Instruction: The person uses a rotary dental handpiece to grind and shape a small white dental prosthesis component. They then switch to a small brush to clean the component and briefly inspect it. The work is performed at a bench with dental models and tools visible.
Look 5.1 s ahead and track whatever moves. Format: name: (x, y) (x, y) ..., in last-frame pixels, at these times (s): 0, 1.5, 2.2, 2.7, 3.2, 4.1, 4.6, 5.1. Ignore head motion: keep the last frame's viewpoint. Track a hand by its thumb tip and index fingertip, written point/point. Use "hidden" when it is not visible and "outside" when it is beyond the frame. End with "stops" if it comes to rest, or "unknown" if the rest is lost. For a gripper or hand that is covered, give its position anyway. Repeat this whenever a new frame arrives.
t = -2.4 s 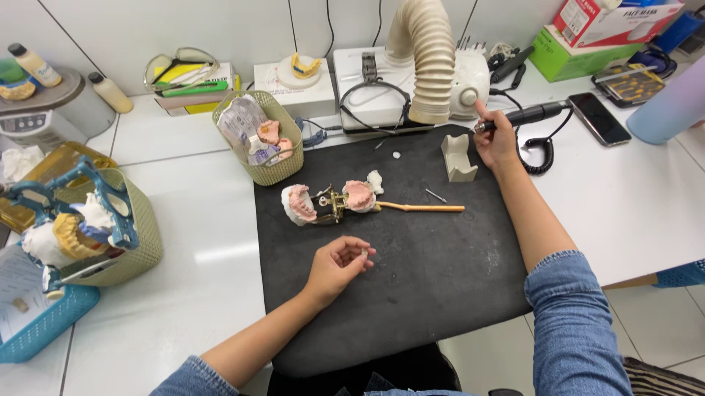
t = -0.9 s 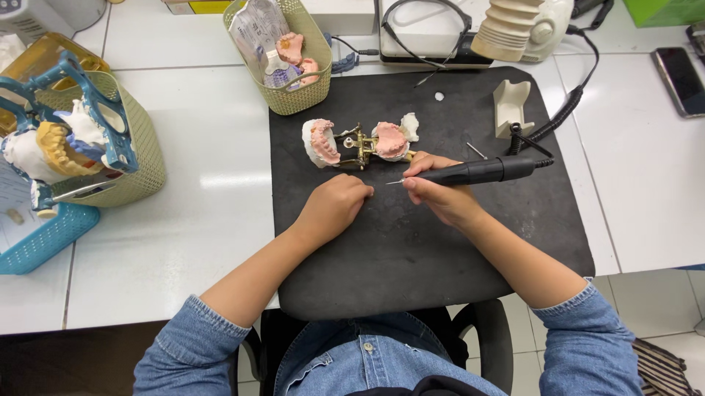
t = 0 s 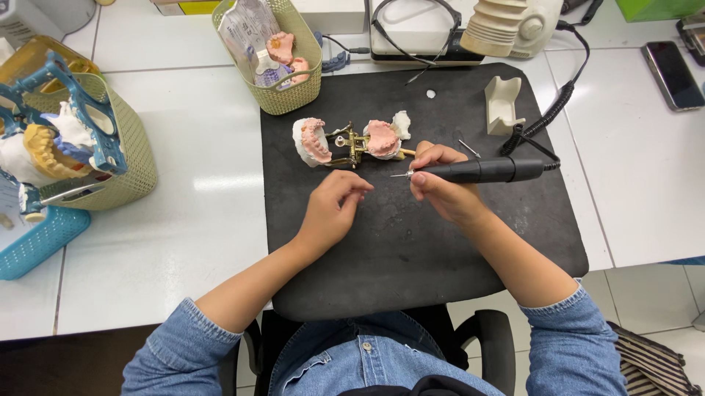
black rotary dental handpiece: (479, 171) (470, 178) (469, 187) (470, 194) stops
small white dental prosthesis piece: hidden (366, 179) (379, 202) (379, 206) stops
left hand: (356, 195)/(368, 188) (365, 187)/(369, 166) (374, 207)/(379, 192) (377, 211)/(378, 199) stops
right hand: (416, 178)/(417, 168) (415, 196)/(414, 182) (408, 206)/(407, 195) (407, 213)/(405, 203) stops

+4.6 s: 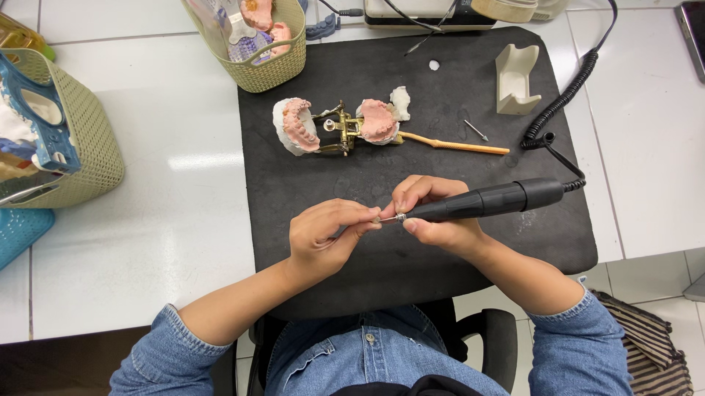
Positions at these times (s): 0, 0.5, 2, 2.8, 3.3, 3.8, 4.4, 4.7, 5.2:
black rotary dental handpiece: (483, 202) (483, 201) (486, 227) (486, 226) (487, 227) (487, 230) (487, 235) (485, 237) (498, 225)

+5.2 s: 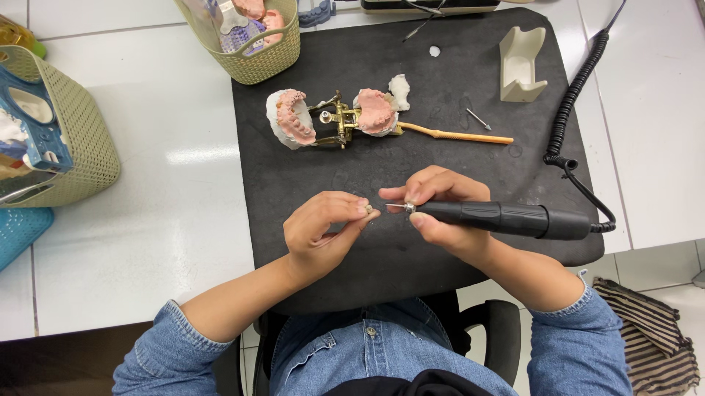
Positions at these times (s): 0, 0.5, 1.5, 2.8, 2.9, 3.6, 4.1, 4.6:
black rotary dental handpiece: (498, 217) (488, 222) (500, 180) (483, 208) stops
left hand: (372, 214)/(360, 211) (371, 213)/(362, 208) (364, 204)/(368, 194) (370, 220)/(373, 208) stops
right hand: (413, 215)/(413, 201) (404, 222)/(405, 210) (438, 179)/(436, 167) (404, 216)/(404, 204) stops

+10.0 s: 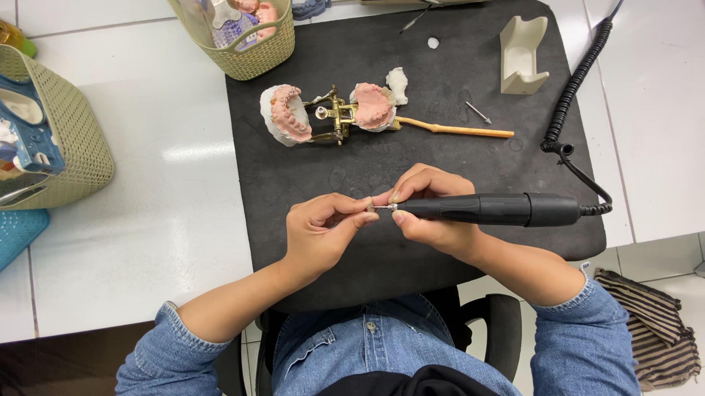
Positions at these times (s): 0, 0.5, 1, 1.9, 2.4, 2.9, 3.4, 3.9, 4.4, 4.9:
black rotary dental handpiece: (485, 209) (485, 212) (486, 213) (495, 207) (485, 242) (499, 224) (496, 215) (487, 217) (486, 216) (487, 207)
small white dental prosthesis piece: (370, 207) (370, 209) (371, 210) (370, 207) (369, 210) (364, 192) stops
left hand: (369, 215)/(368, 204) (370, 217)/(369, 206) (370, 219)/(370, 209) (368, 214)/(365, 204) (367, 218)/(361, 210) (359, 201)/(365, 188) (356, 200)/(364, 185) (360, 206)/(368, 187) (359, 199)/(362, 189) (360, 202)/(365, 183)
right hand: (397, 214)/(400, 202) (396, 213)/(400, 203) (397, 215)/(401, 203) (413, 210)/(415, 198) (394, 229)/(402, 214) (411, 212)/(416, 197) (409, 211)/(414, 196) (403, 216)/(407, 204) (402, 216)/(405, 202) (404, 207)/(408, 196)

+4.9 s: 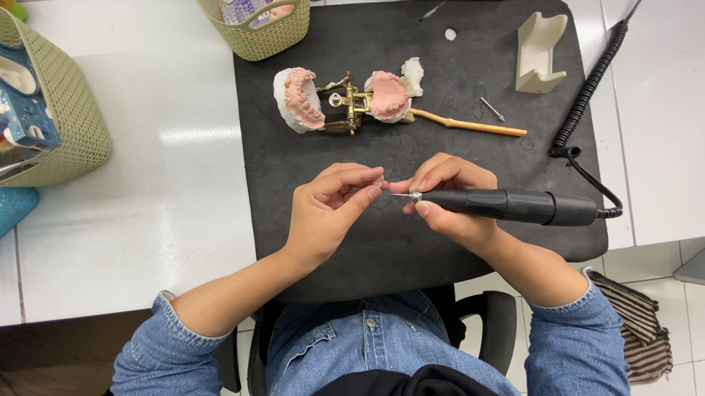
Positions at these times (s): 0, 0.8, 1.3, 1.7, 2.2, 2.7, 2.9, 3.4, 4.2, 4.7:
black rotary dental handpiece: (506, 205) (509, 211) (511, 212) (512, 208) (511, 219) (506, 216) (505, 216) stops
small white dental prosthesis piece: (382, 184) (383, 190) (384, 197) (386, 203) stops
left hand: (372, 192)/(379, 173) (377, 206)/(380, 179) (379, 205)/(386, 187) (380, 208)/(385, 195) (373, 204)/(385, 193) (378, 208)/(385, 199) stops
right hand: (418, 200)/(423, 189) (422, 209)/(426, 192) (424, 212)/(427, 195) (425, 213)/(425, 197) (419, 217)/(425, 200) (415, 218)/(420, 203) stops

